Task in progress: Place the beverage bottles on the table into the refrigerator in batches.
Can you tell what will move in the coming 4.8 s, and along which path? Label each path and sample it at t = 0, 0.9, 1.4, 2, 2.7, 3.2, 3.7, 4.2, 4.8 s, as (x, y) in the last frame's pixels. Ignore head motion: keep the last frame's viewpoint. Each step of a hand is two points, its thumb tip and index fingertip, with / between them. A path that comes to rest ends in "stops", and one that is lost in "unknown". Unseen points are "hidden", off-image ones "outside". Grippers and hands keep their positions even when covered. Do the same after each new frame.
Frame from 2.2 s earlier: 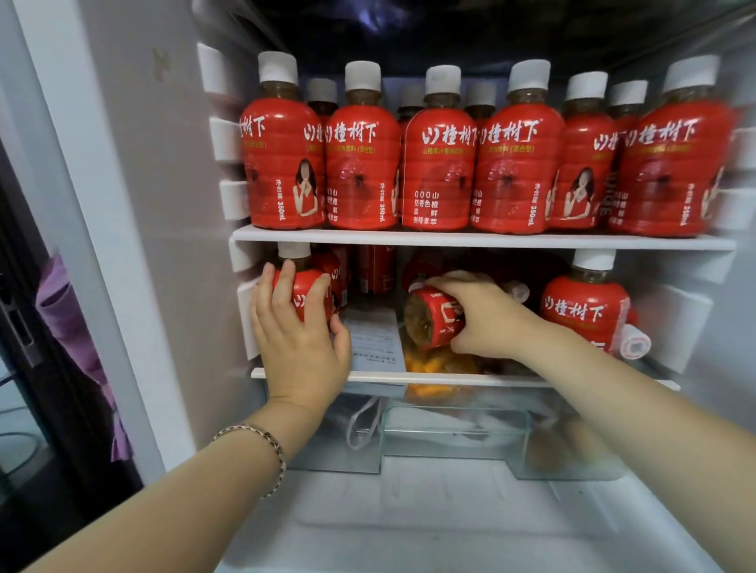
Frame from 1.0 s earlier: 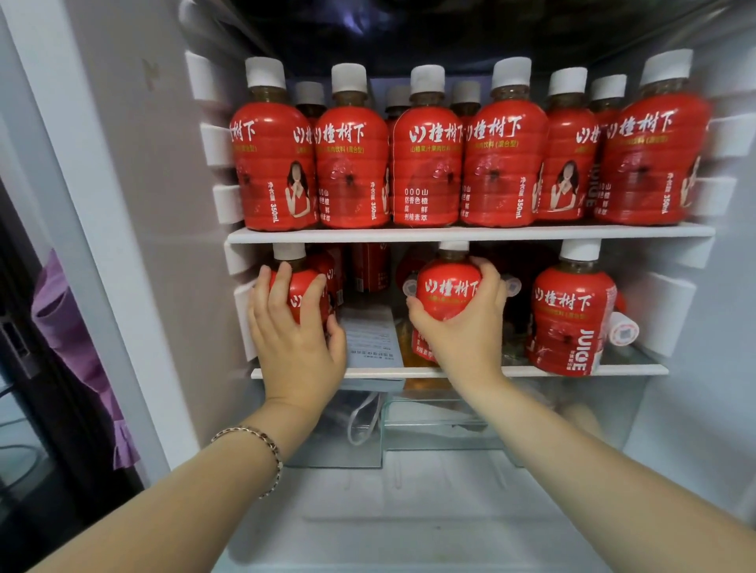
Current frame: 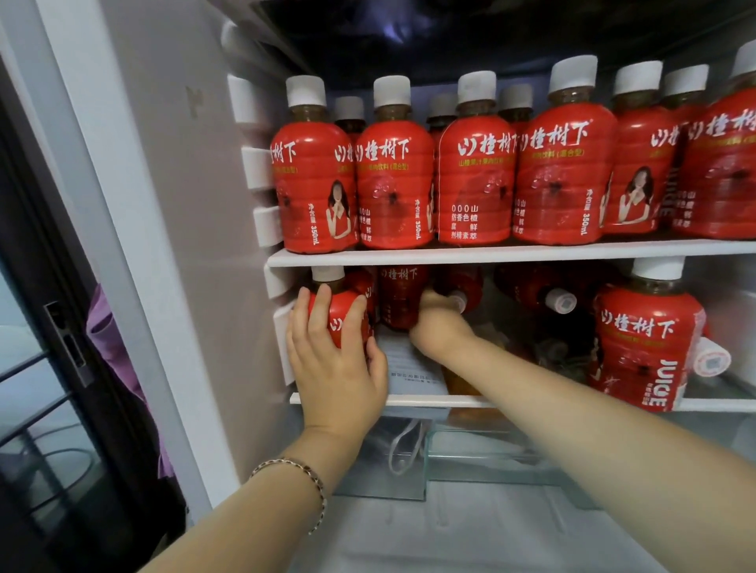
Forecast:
red juice bottle with white cap: (462, 288) (454, 331) (468, 319) (399, 306) (421, 298) stops
red juice bottle with white cap: (645, 343) (645, 343) (645, 343) (645, 343) (568, 347) (403, 335) stops
red juice bottle with white cap: (534, 287) (534, 287) (534, 287) (534, 287) (534, 287) (534, 287) (542, 289) (518, 309) (480, 300)
left hand: (365, 335)/(355, 292) (364, 335)/(354, 294) (367, 334)/(358, 293) (363, 330)/(352, 291) (367, 337)/(356, 297) (406, 332)/(384, 281) (428, 327)/(412, 281) (428, 325)/(414, 280) (430, 320)/(416, 277)
right hand: (418, 313)/(418, 296) (428, 367)/(449, 328) (459, 255)/(459, 266) (392, 340)/(425, 321) (509, 340)/(579, 271) (404, 352)/(423, 261) (542, 305)/(550, 289) (510, 259)/(532, 251) (453, 327)/(490, 314)

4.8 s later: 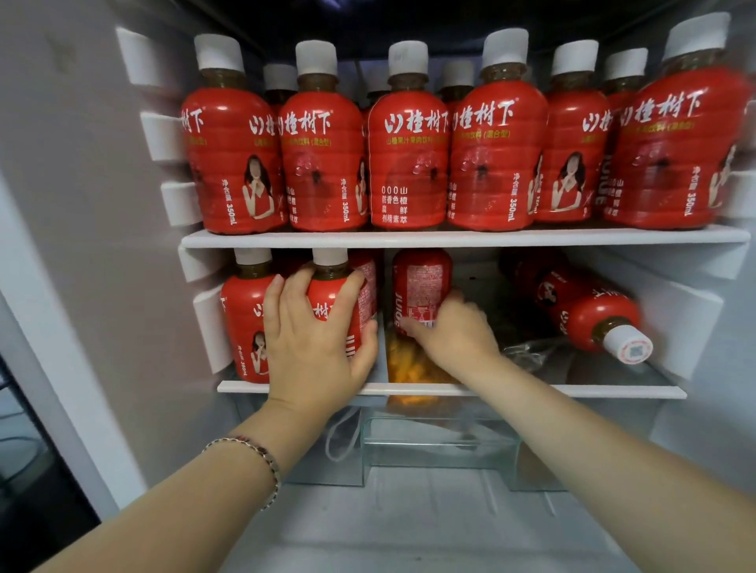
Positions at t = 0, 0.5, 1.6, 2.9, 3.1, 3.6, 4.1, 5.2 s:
red juice bottle with white cap: (422, 289) (402, 274) (412, 276) hidden hidden hidden hidden hidden
red juice bottle with white cap: (593, 312) (593, 312) (557, 349) (448, 283) (455, 288) (432, 280) hidden hidden
red juice bottle with white cap: (532, 268) (532, 268) (532, 268) (526, 297) (524, 302) (489, 300) (415, 304) (399, 307)
red juice bottle with white cap: (497, 145) (497, 145) (497, 145) (497, 145) (497, 145) (497, 145) (497, 145) (489, 167)
left hand: (364, 309)/(349, 265) (362, 313)/(348, 268) (534, 385)/(523, 274) (438, 291)/(376, 261) (442, 300)/(388, 261) (400, 307)/(383, 274) (380, 333)/(379, 293) (375, 114)/(289, 37)
right hand: (398, 317)/(437, 303) (394, 289)/(405, 282) (494, 331)/(529, 293) (517, 252)/(539, 235) (536, 247)/(542, 237) (484, 246)/(486, 265) (398, 325)/(401, 295) (472, 98)/(502, 60)

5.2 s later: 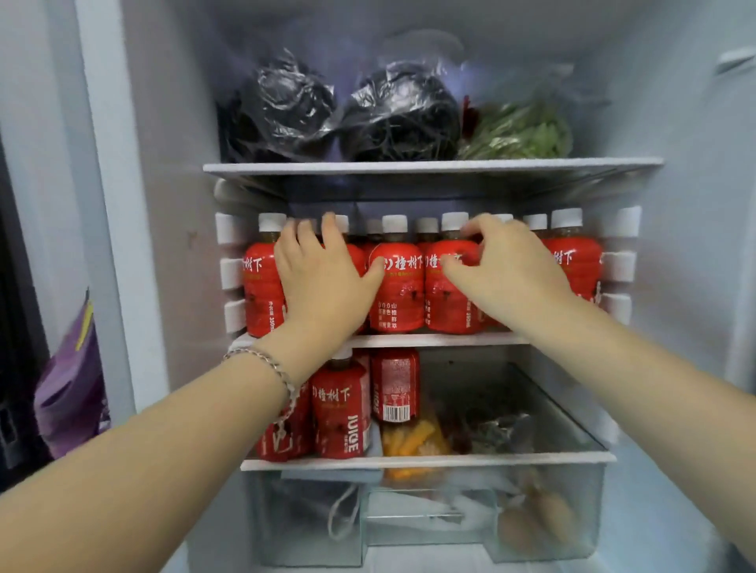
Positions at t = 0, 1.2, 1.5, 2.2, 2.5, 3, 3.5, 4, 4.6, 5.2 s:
red juice bottle with white cap: (343, 278) (415, 395) (415, 414) (396, 390) (397, 389) (386, 389) stops
red juice bottle with white cap: (454, 281) (503, 397) (491, 401) (485, 405) (477, 408) (450, 365) (432, 351) stops
red juice bottle with white cap: (396, 281) (396, 281) (396, 281) (396, 281) (396, 281) (396, 281) (396, 281) (396, 281) (398, 272) (371, 269)
red juice bottle with white cap: (503, 230) (503, 230) (503, 230) (503, 230) (503, 230) (503, 230) (503, 230) (503, 230) (503, 230) (480, 261)
left hand: (376, 250)/(320, 204) (443, 397)/(404, 339) (450, 397)/(409, 341) (423, 398)/(417, 367) (421, 396)/(416, 365) (421, 398)/(419, 364) (421, 393)/(419, 360) (421, 395)/(421, 362) (421, 282)/(379, 230) (406, 268)/(359, 227)
right hand: (438, 249)/(455, 223) (463, 403)/(476, 367) (455, 407)/(469, 370) (456, 418)/(461, 375) (448, 414)/(451, 368) (452, 374)/(464, 334) (426, 361)/(436, 362) (423, 373)/(419, 368) (487, 298)/(474, 287) (456, 288)/(453, 239)

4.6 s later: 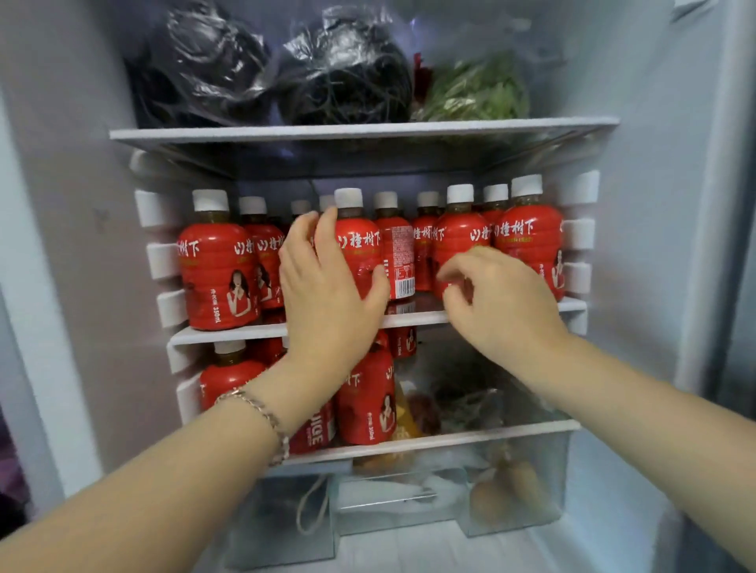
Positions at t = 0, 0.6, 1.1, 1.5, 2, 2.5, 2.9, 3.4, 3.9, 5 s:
red juice bottle with white cap: (354, 250) (323, 247) (415, 357) (441, 370) (466, 371) (463, 371) (449, 374) (425, 366) (440, 367) (408, 355)
red juice bottle with white cap: (461, 242) (439, 234) (535, 318) (531, 366) (518, 365) (524, 363) (506, 361) (463, 350) (433, 337) hidden
left hand: (378, 259)/(328, 204) (361, 245)/(305, 201) (456, 376)/(417, 315) (464, 383)/(422, 332) (483, 390)/(444, 352) (474, 366)/(426, 341) (464, 357)/(399, 316) (421, 400)/(417, 366) (411, 388)/(407, 334) (391, 405)/(393, 376)
right hand: (447, 272)/(434, 262) (417, 265)/(411, 212) (492, 326)/(526, 283) (493, 381)/(507, 335) (486, 382)/(492, 336) (489, 380)/(497, 333) (475, 374)/(482, 328) (449, 363)/(483, 324) (407, 387)/(411, 325) (493, 218)/(522, 171)

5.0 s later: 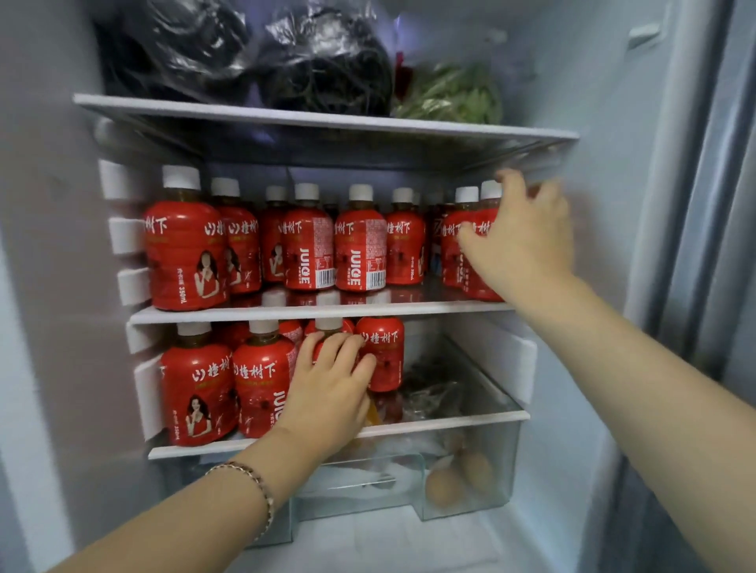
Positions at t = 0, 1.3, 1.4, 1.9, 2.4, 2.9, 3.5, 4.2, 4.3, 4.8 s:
red juice bottle with white cap: (494, 242) (388, 368) (389, 373) (396, 361) stops
red juice bottle with white cap: (187, 249) (187, 249) (187, 249) (186, 233) (220, 220) (362, 377) (391, 378) (469, 379) (477, 382) (450, 360)
red juice bottle with white cap: (360, 245) (360, 245) (360, 245) (359, 237) (354, 231) (486, 358) (428, 342) (441, 318) stops
left hand: (356, 395)/(360, 366) (344, 381)/(361, 346) (341, 374)/(362, 345) (246, 236)/(154, 173) (256, 240)/(197, 182) (396, 404)/(370, 317) (419, 407)/(396, 325) (481, 434)/(469, 323) (461, 409)/(456, 325) (396, 380)/(402, 337)
right hand: (463, 217)/(492, 174) (390, 379)/(366, 321) (399, 361)/(363, 338) (326, 228)/(367, 174) (321, 255)/(356, 194) (441, 361)/(512, 327) (431, 363)/(455, 346) (430, 369)/(455, 329) (441, 362)/(473, 333) (422, 319)/(442, 307)

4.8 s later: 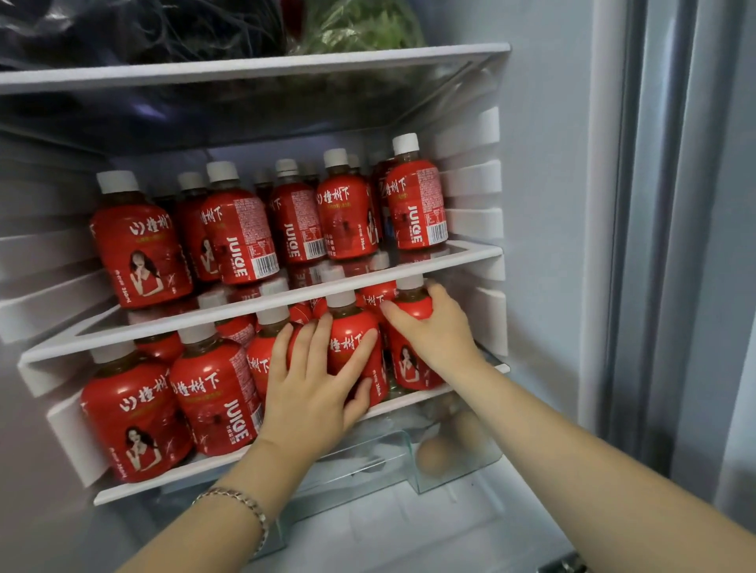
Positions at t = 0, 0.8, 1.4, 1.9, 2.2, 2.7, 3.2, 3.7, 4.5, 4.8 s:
red juice bottle with white cap: (415, 337) (382, 309) (380, 305) hidden hidden hidden hidden hidden hidden hidden
red juice bottle with white cap: (237, 232) (237, 232) (237, 232) (237, 232) (237, 232) (240, 234) (222, 198) (340, 351) (321, 361) (331, 368)
red juice bottle with white cap: (416, 200) (416, 200) (416, 200) (416, 200) (416, 200) (408, 195) (439, 163) (442, 334) (390, 317) (380, 314)
left hand: (362, 369)/(361, 323) (364, 368)/(364, 321) (365, 370)/(365, 323) (362, 374)/(362, 330) (313, 284)/(311, 276) (274, 236)/(205, 191) (269, 225)/(178, 165) (410, 388)/(338, 287) (379, 374)/(320, 297) (385, 382)/(332, 298)
right hand: (379, 300)/(399, 283) (371, 339)/(378, 309) (366, 339)/(392, 300) (396, 368)/(394, 367) (389, 302)/(382, 309) (384, 214)/(394, 155) (394, 199)/(414, 140) (408, 352)/(429, 300) (386, 356)/(406, 293) (394, 292)/(387, 278)

